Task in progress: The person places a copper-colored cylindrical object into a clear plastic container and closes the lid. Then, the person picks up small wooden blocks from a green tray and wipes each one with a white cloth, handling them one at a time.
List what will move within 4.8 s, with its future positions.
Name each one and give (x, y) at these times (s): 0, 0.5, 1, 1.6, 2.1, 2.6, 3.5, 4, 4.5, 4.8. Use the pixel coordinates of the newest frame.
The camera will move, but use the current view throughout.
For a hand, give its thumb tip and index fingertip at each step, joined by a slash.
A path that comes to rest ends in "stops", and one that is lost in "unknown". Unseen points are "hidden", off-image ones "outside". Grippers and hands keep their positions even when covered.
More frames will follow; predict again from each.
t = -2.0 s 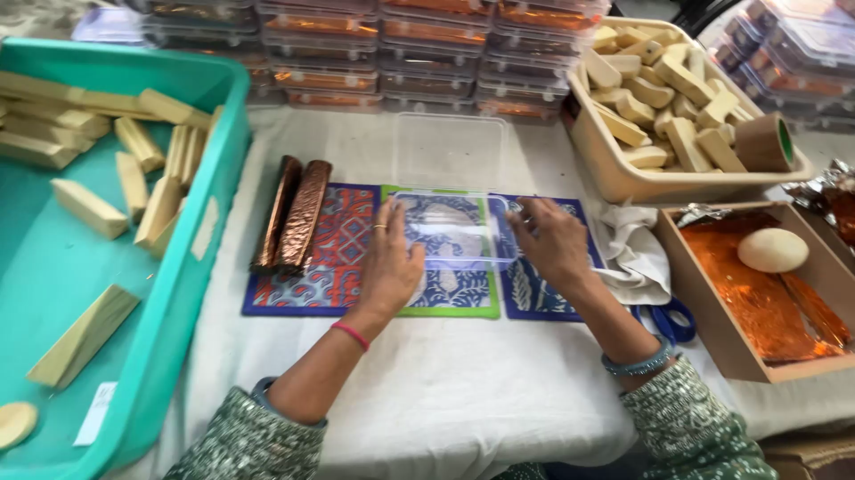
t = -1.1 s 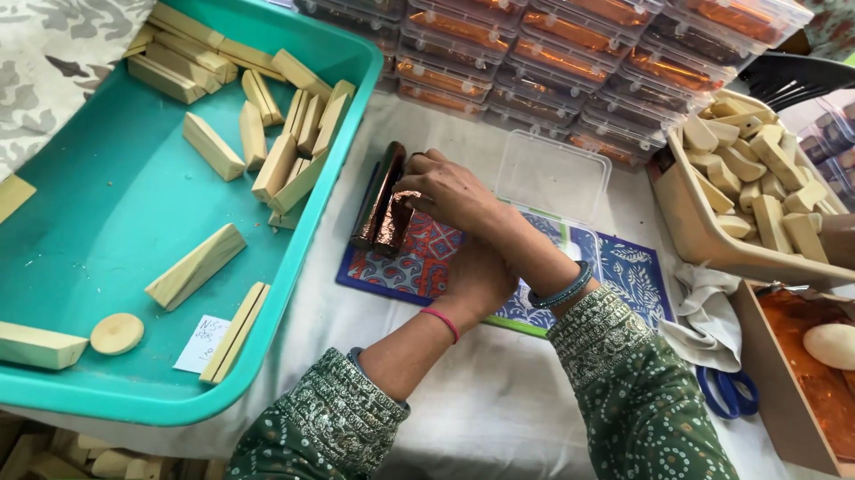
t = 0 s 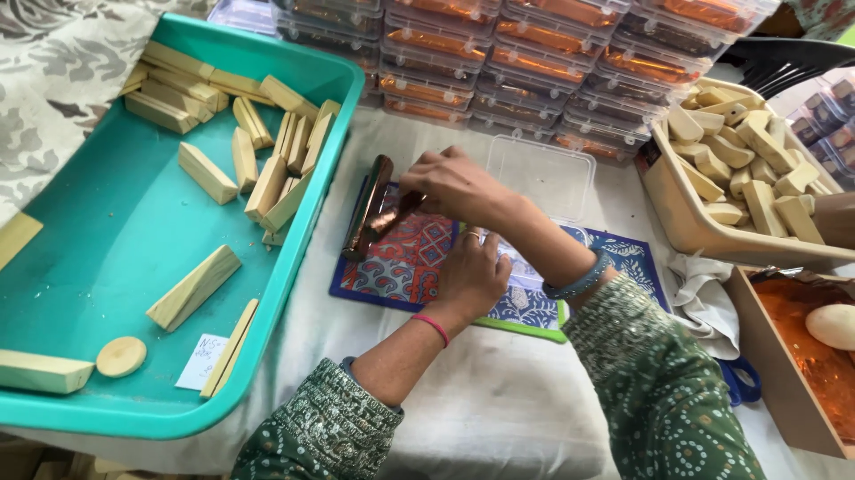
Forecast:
copper foil roll: (397, 213) (550, 229) (544, 250) (542, 249) (544, 246) (539, 236) (541, 236) (539, 237) (532, 239) (532, 239)
clear plastic hinged container: (526, 248) (538, 257) (545, 254) (541, 251) (540, 252) (541, 252) (546, 251) (540, 251) (533, 250) (525, 254)
left hand: (504, 256)/(494, 240) (491, 251)/(468, 192) (492, 255)/(502, 214) (500, 252)/(503, 231) (499, 252)/(501, 229) (518, 255)/(501, 231) (527, 258)/(502, 217) (538, 270)/(492, 243) (478, 234)/(470, 208) (473, 236)/(466, 212)
right hand: (425, 215)/(404, 197) (551, 236)/(543, 217) (540, 259)/(534, 241) (529, 251)/(524, 233) (588, 251)/(586, 242) (583, 248)/(581, 235) (584, 256)/(585, 250) (574, 255)/(570, 246) (586, 251)/(586, 238) (495, 235)/(477, 212)

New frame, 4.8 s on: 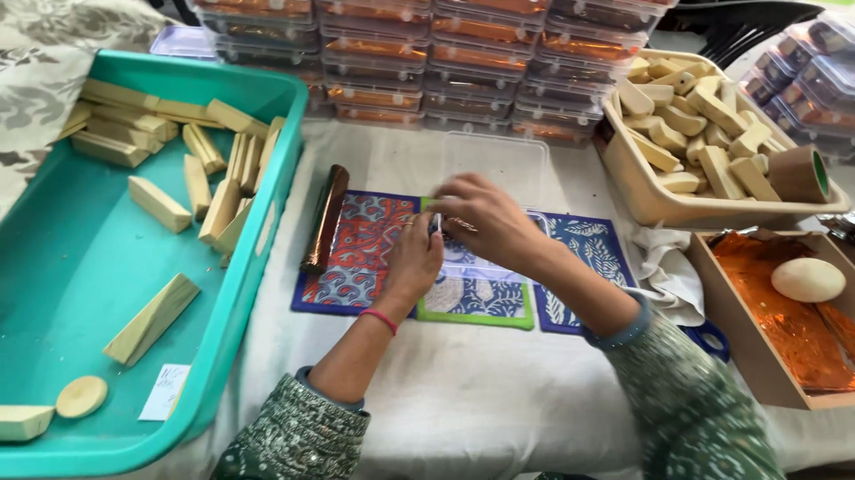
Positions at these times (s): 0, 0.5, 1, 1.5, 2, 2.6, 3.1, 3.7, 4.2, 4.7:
copper foil roll: (325, 219) (326, 225) (453, 192) (499, 254) stops
left hand: (437, 233)/(429, 210) (448, 242)/(442, 220) (436, 231)/(432, 216) (430, 215)/(432, 203) (450, 252)/(446, 241) (468, 260)/(454, 259) (476, 257)/(463, 246) (460, 244)/(454, 240) (458, 244)/(451, 224) (461, 240)/(453, 219)
right hand: (450, 230)/(429, 210) (334, 222)/(315, 223) (464, 199)/(437, 168) (488, 262)/(471, 240) (492, 269)/(481, 254) (541, 262)/(536, 256) (546, 257)/(545, 253) (529, 271)/(542, 274) (540, 252)/(533, 249) (539, 252)/(536, 253)

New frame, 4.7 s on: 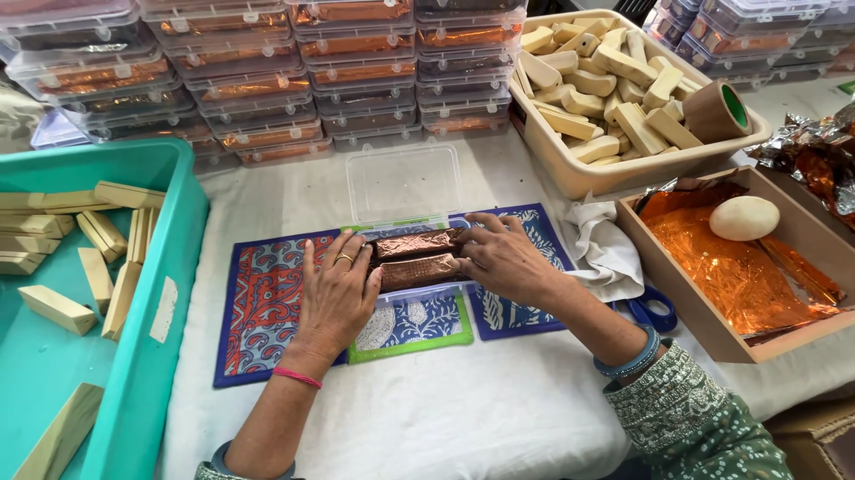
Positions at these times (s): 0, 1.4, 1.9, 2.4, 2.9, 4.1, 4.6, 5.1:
left hand: (377, 270)/(368, 248) (376, 273)/(367, 263) (404, 306)/(360, 236) (404, 308)/(346, 238) (392, 317)/(364, 238) (400, 309)/(374, 253) stops
right hand: (461, 262)/(463, 261) (459, 257)/(462, 251) (478, 215)/(477, 198) (479, 199)/(476, 176) (476, 226)/(468, 221) (465, 226)/(462, 209) stops

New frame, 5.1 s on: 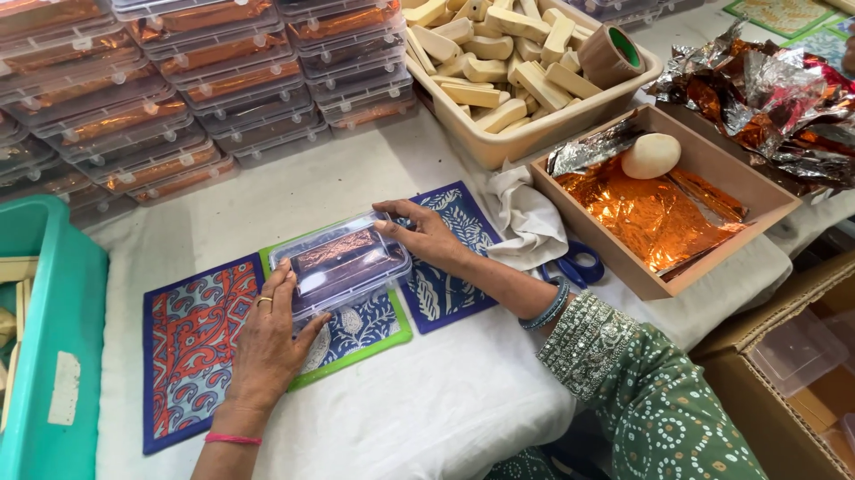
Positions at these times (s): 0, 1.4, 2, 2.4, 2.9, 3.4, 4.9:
copper foil roll: (335, 249) (335, 249) (326, 235) (318, 243) (321, 242) hidden (349, 231)
clear plastic hinged container: (341, 267) (338, 266) (329, 251) (320, 259) (321, 262) (326, 259) (337, 253)
white cloth: (526, 220) (526, 220) (526, 220) (515, 246) (510, 222) (298, 243) (280, 261)
left hand: (330, 318)/(290, 272) (324, 321)/(308, 276) (277, 292)/(235, 253) (277, 285)/(259, 255) (281, 291)/(254, 256) (269, 283)/(257, 259) (233, 280)/(283, 253)
right hand: (379, 227)/(376, 210) (374, 231)/(379, 203) (380, 229)/(385, 196) (461, 228)/(458, 190) (514, 208)/(505, 187) (310, 288)/(298, 251) (294, 310)/(283, 277)

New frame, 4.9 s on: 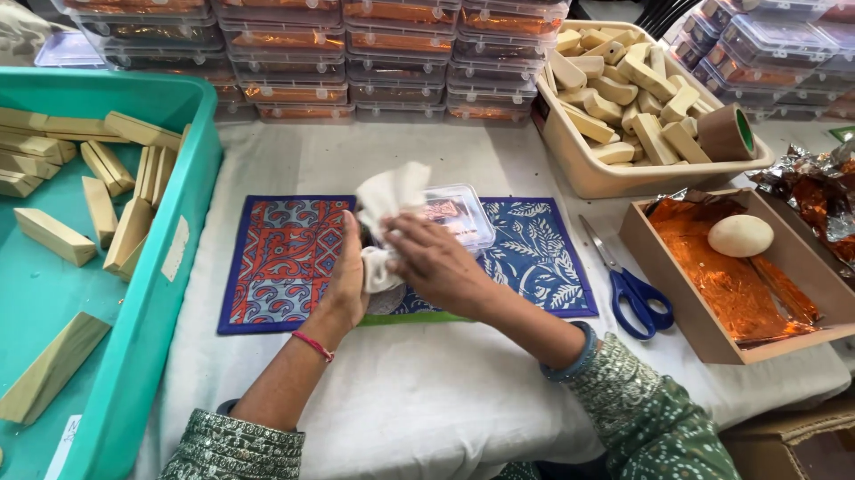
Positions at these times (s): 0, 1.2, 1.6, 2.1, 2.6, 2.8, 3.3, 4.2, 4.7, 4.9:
copper foil roll: (444, 209) hidden (403, 215) hidden hidden hidden (352, 175) (395, 203) (401, 190) (374, 121)
copper foil roll: hidden hidden (405, 244) hidden hidden hidden (378, 189) (403, 231) (407, 217) (381, 151)
clear plastic hinged container: (434, 224) (454, 263) (406, 228) (408, 204) (374, 186) (368, 188) (362, 182) (400, 214) (405, 202) (382, 128)
white cloth: (391, 213) (419, 217) (474, 191) (474, 191) (415, 254) (388, 271) (463, 222) (534, 211) stops
left hand: (344, 217)/(383, 210) (418, 255)/(397, 221) (355, 229)/(350, 200) (359, 226)/(355, 216) (355, 223)/(336, 219) (352, 223)/(329, 218) (316, 216)/(313, 197) (352, 221)/(343, 204) (361, 229)/(364, 226) (314, 155)/(316, 155)
right hand: (390, 260)/(387, 229) (427, 219)/(422, 205) (471, 189)/(462, 187) (471, 197)/(472, 175) (417, 266)/(411, 231) (404, 295)/(384, 268) (493, 194)/(491, 196) (454, 212)/(445, 203) (457, 201)/(450, 192) (471, 200)/(457, 188)

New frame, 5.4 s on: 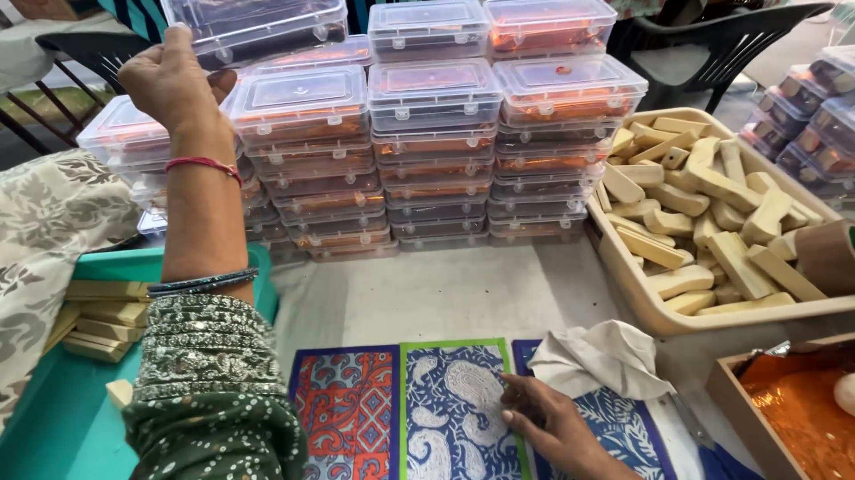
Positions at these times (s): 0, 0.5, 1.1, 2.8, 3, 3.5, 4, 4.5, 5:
clear plastic hinged container: (261, 24) (473, 69) (583, 76) (596, 87) (601, 91) (599, 102) hidden hidden hidden
white cloth: (597, 361) (597, 361) (597, 361) (597, 361) (597, 361) (597, 361) (597, 361) (571, 373) (593, 369)
left hand: (178, 24)/(190, 47) (393, 48)/(395, 58) (519, 48)/(501, 60) (549, 94)/(560, 76) (549, 108)/(556, 80) (528, 321)/(527, 301) (464, 417)/(458, 390) (464, 423)/(458, 392) (463, 426)/(459, 395)
right hand: (505, 415)/(500, 379) (508, 429)/(498, 394) (513, 440)/(503, 417) (520, 435)/(508, 417) (522, 434)/(510, 417) (522, 444)/(508, 426) (527, 465)/(512, 443) (577, 373)/(592, 327) (624, 361)/(610, 351)

